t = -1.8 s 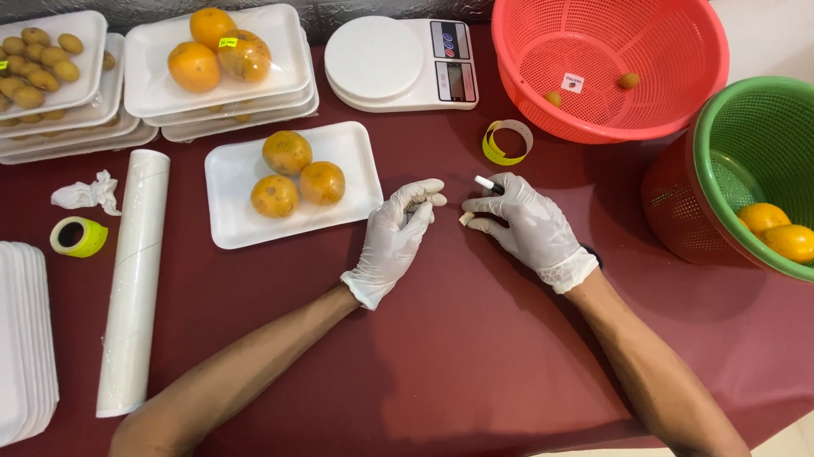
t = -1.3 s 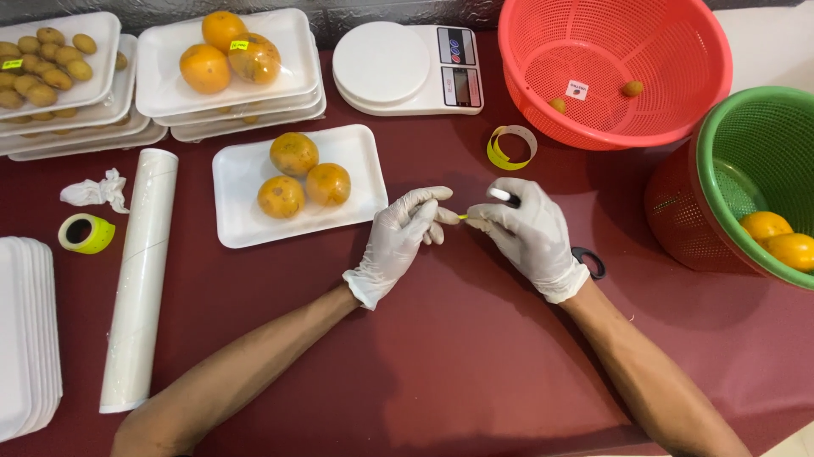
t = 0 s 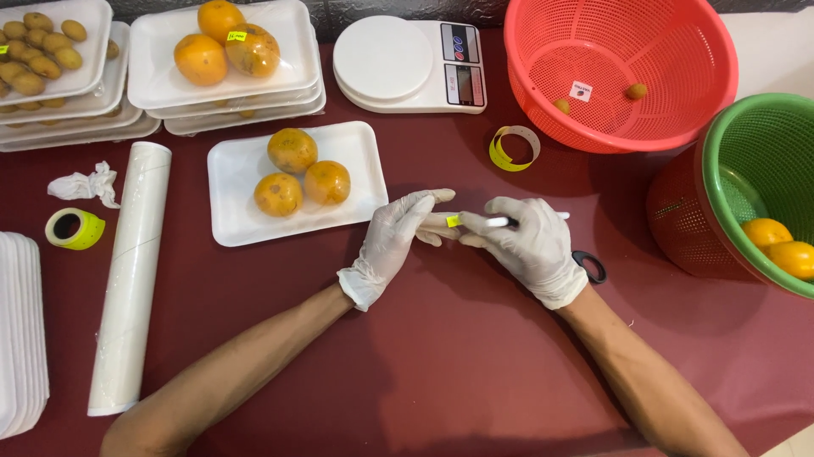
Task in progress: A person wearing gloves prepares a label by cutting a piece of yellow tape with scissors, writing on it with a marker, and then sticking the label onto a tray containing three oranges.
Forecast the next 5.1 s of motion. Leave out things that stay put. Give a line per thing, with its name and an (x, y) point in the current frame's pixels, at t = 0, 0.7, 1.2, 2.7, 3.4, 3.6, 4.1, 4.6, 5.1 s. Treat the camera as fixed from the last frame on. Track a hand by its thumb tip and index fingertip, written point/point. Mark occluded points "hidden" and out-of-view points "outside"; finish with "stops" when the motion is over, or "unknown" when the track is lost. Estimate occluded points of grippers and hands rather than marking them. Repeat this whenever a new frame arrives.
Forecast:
black marker with white end: (515, 221) (511, 224) (528, 231) (506, 218) (488, 235) (488, 225) (494, 231) (491, 222) (502, 205)
white marker cap: (562, 216) (529, 180) (529, 173) (481, 187) (455, 220) (458, 212) (457, 219) (461, 210) (451, 226)
small yellow label: (453, 221) (459, 214) (458, 214) (440, 194) stops
left hand: (441, 203)/(461, 193) (448, 217)/(454, 195) (451, 220)/(454, 198) (433, 201)/(435, 177) stops
right hand: (484, 228)/(483, 218) (515, 234)/(489, 190) (509, 219)/(501, 177) (484, 209)/(472, 189) (467, 230)/(465, 219) (465, 226)/(466, 208) (462, 227)/(465, 216) (468, 217)/(471, 214) (485, 214)/(507, 156)

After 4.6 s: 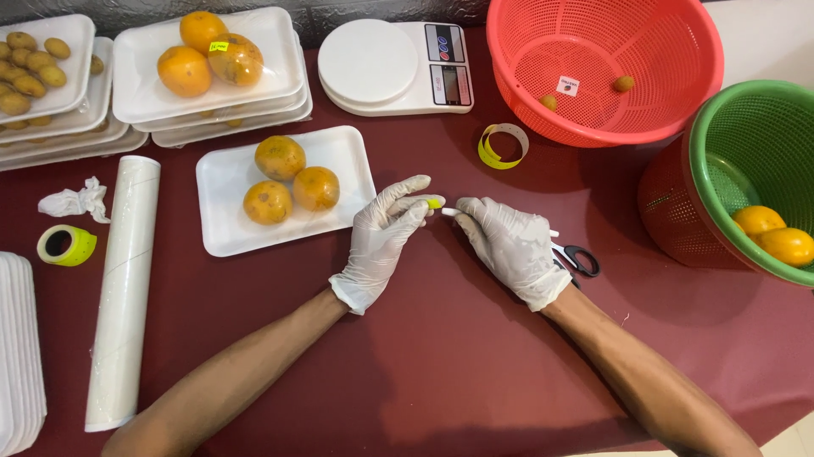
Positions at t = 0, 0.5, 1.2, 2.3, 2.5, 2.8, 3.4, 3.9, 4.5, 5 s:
black marker with white end: (481, 222) (490, 205) (498, 244) (513, 234) (511, 234) (511, 233) (513, 231) (514, 232) (520, 232) (523, 232)
white marker cap: (450, 212) (441, 228) hidden hidden hidden hidden hidden hidden hidden hidden
small yellow label: (434, 203) (432, 198) (443, 210) (449, 221) stops
left hand: (427, 207)/(428, 179) (425, 205)/(425, 181) (438, 211)/(440, 192) (443, 222)/(449, 202) stops
right hand: (458, 219)/(461, 215) (474, 215)/(492, 156) (466, 229)/(474, 217) (458, 226)/(462, 221) (456, 228)/(461, 223) (454, 228)/(460, 223) (456, 226)/(461, 220) (457, 228)/(462, 222) (461, 228)/(468, 221) (462, 229)/(468, 222)

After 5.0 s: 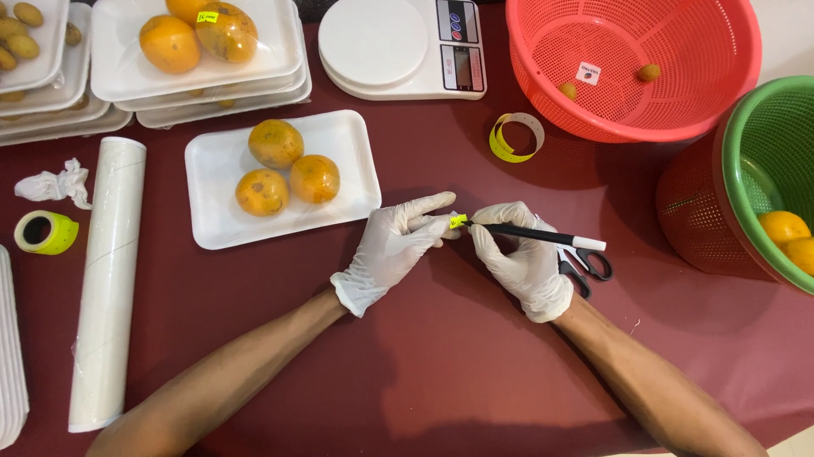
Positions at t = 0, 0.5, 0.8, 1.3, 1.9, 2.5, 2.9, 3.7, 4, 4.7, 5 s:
black marker with white end: (535, 234) (533, 231) (536, 231) (538, 232) (542, 233) (542, 234) (538, 232) (520, 233) (433, 248) stops
right hand: (470, 227)/(477, 220) (470, 226)/(478, 218) (475, 222)/(481, 220) (476, 222)/(482, 220) (479, 221)/(487, 219) (480, 222)/(488, 220) (478, 223)/(485, 219) (493, 200)/(493, 192) (495, 207)/(474, 193) (454, 226)/(459, 194) (458, 231)/(463, 200)

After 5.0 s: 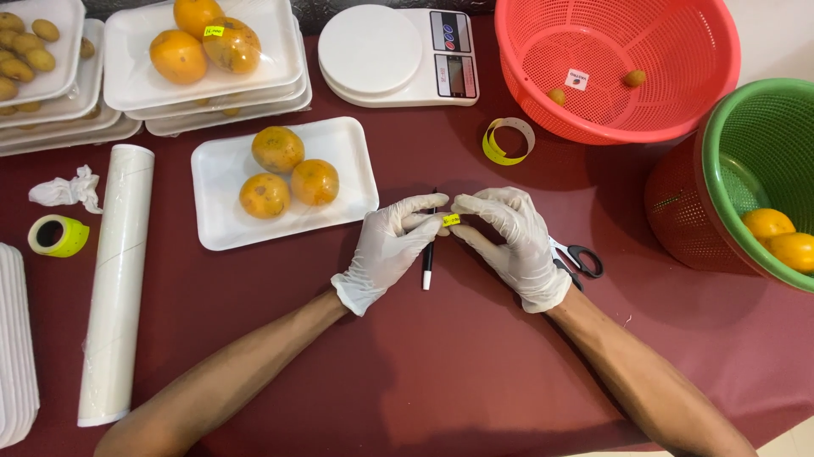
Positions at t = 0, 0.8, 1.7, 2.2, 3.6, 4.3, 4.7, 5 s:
small yellow label: (450, 220) (457, 216) (452, 221) (420, 201) (303, 182) stops
left hand: (441, 222)/(447, 200) (448, 234)/(447, 201) (445, 226)/(451, 206) (413, 212)/(410, 193) (300, 193)/(286, 175) (312, 203)/(298, 181) (312, 205)/(303, 177) (301, 217)/(288, 195)
right hand: (452, 229)/(456, 199) (458, 222)/(470, 192) (453, 225)/(467, 191) (467, 216)/(465, 176) (459, 219)/(459, 174) unknown

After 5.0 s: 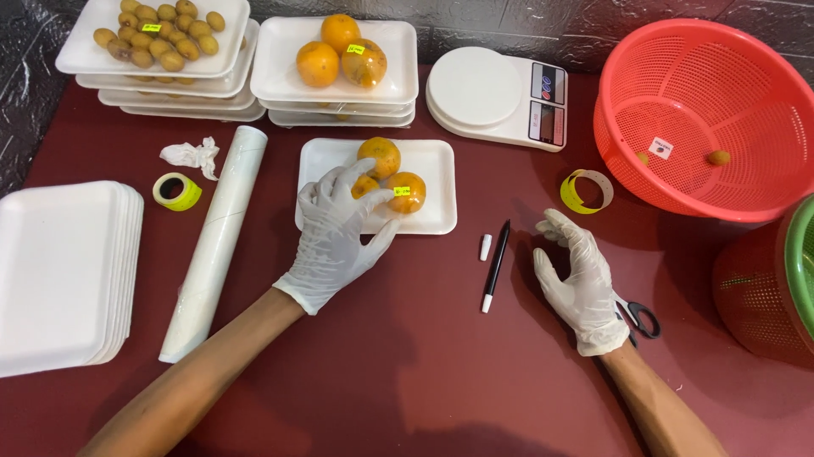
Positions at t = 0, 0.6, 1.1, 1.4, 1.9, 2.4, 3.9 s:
small yellow label: (402, 190) (402, 190) (402, 190) (402, 190) (402, 190) (402, 190) (352, 16)
white tray with three oranges: (376, 187) (376, 187) (376, 187) (376, 187) (376, 187) (376, 187) (324, 27)
left hand: (397, 220)/(392, 198) (400, 222)/(394, 190) (407, 223)/(410, 193) (341, 192)/(336, 142) (290, 187)/(296, 172) (293, 177)/(295, 170) outside/(223, 30)
right hand: (538, 253)/(551, 213) (538, 253)/(550, 212) (539, 253)/(551, 212) (538, 251)/(548, 215) (532, 249)/(533, 232) (510, 221)/(508, 205) (416, 25)/(417, 23)

